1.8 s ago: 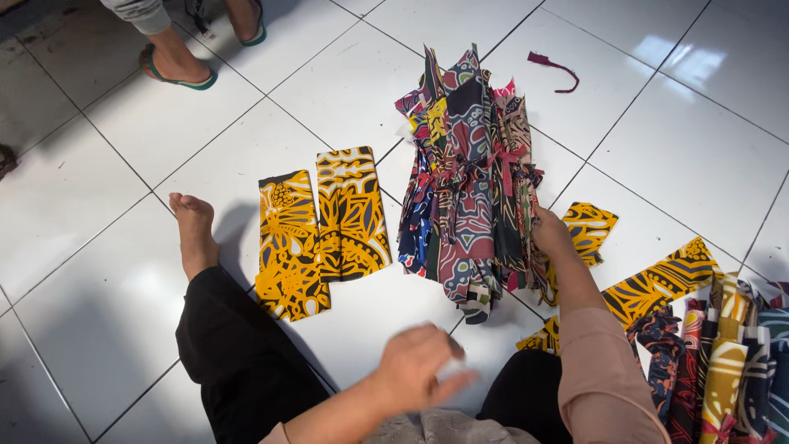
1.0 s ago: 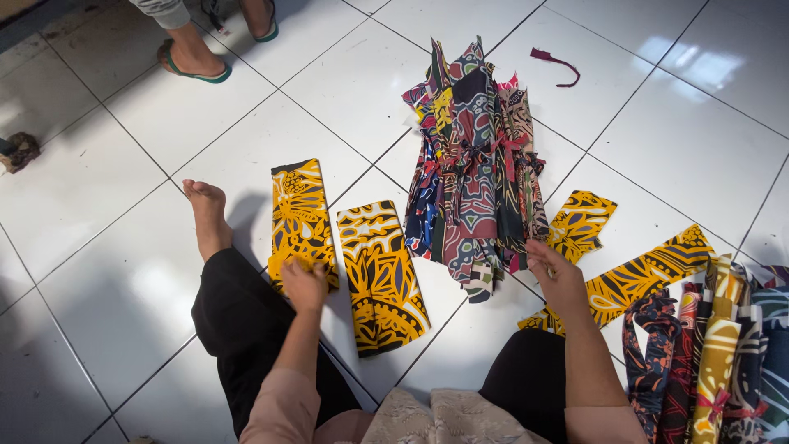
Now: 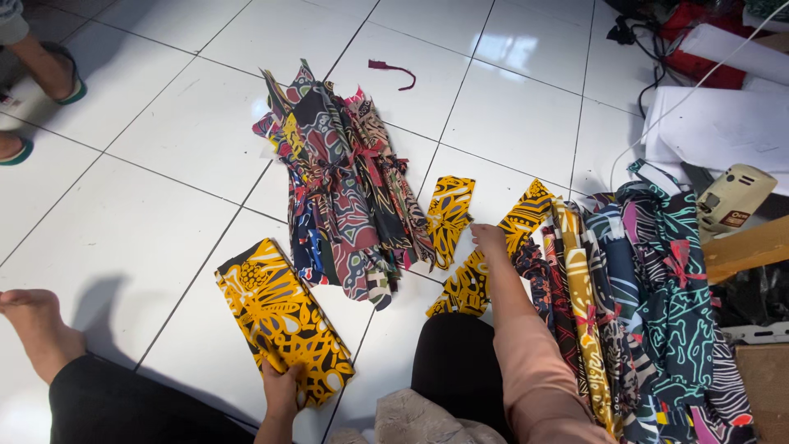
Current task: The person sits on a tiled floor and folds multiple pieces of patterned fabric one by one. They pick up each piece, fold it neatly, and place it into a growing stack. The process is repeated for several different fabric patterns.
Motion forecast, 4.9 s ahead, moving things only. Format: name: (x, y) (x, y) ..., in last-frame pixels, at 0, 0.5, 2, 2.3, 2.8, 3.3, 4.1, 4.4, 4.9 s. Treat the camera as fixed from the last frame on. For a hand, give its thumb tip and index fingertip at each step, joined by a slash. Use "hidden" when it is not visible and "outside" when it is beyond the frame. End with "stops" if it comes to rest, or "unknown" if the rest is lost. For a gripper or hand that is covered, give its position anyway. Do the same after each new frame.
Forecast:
yellow floral folded fabric: (281, 321) (295, 330) (303, 340) (303, 349) (303, 349) hidden hidden hidden hidden
short yellow patterned fabric piece: (449, 218) (464, 191) (325, 367) (323, 370) (323, 370) hidden hidden hidden hidden
long yellow patterned fabric piece: (503, 244) (503, 244) (495, 247) (498, 237) (395, 348) (295, 349) stops
left hand: (301, 362)/(282, 345) (305, 360)/(276, 354) (319, 386)/(293, 380) (304, 394)/(274, 387) (313, 345)/(349, 318) (273, 323)/(256, 309) (271, 355)/(244, 345) (257, 367)/(252, 354) (272, 368)/(272, 356)
right hand: (468, 222)/(468, 229) (466, 195)/(477, 187) (489, 254)/(500, 257) (488, 253)/(498, 254) (395, 342)/(376, 305) (322, 367)/(320, 341) (493, 268)/(498, 257) (571, 315)/(575, 318) (564, 320)/(567, 325)

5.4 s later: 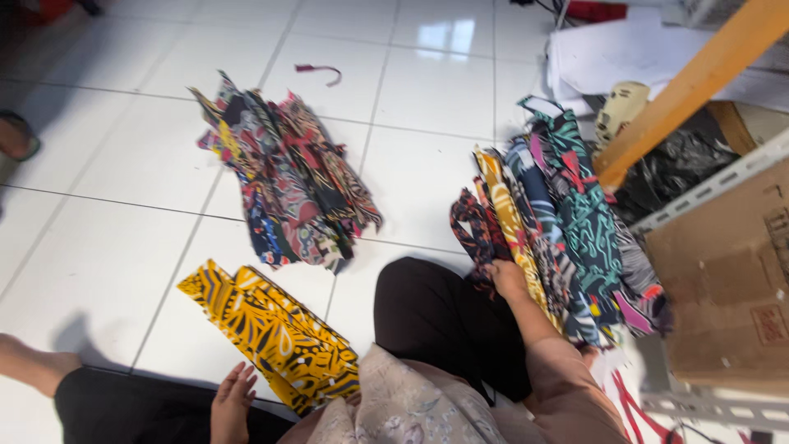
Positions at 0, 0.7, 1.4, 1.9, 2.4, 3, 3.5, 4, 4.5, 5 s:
long yellow patterned fabric piece: (261, 339) (261, 339) (261, 339) (261, 339) (258, 335) (243, 341) outside (162, 317) (170, 332) (219, 321)
dark patterned fabric tie strip: (486, 274) (499, 241) (346, 299) (354, 347) (328, 393) (328, 393) (293, 355) (278, 311) (259, 315) (281, 358)
left hand: (242, 373)/(243, 360) (233, 367)/(234, 360) (351, 322)/(359, 315) (339, 389)/(333, 378) (297, 364)/(280, 365) (252, 340)/(248, 342) (38, 372)/outside (210, 347)/(189, 334) (204, 354)/(193, 340) (281, 370)/(270, 374)
right hand: (483, 263)/(490, 269) (503, 230)/(504, 226) (339, 278)/(323, 267) (308, 344)/(326, 320) (298, 324)/(286, 300) (293, 379)/(286, 358) (315, 325)/(310, 322) (302, 269)/(292, 263) (244, 366)/(231, 339) (293, 312)/(285, 308)

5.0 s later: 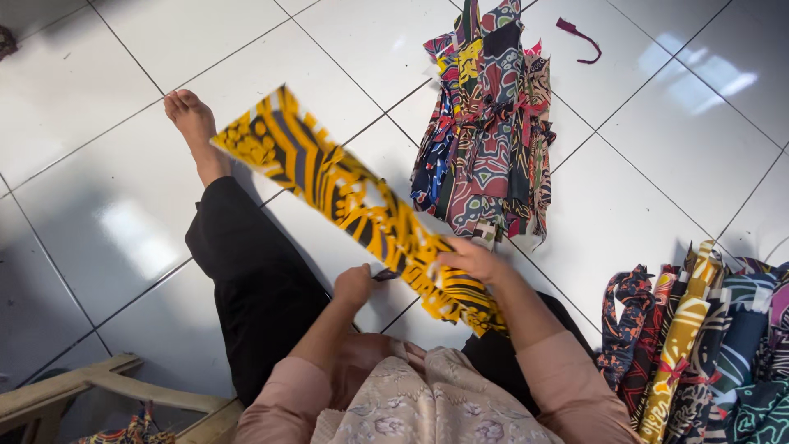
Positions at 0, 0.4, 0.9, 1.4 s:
long yellow patterned fabric piece: (370, 216) (371, 270) (380, 276) (400, 240)
dark patterned fabric tie strip: (383, 274) (388, 232) (393, 231) (386, 244)
left hand: (376, 283)/(365, 278) (373, 279)/(370, 280) (400, 314)/(406, 310) (409, 254)/(410, 242)
right hand: (437, 256)/(427, 244) (389, 287)/(408, 281) (397, 234)/(403, 234) (404, 251)/(395, 242)

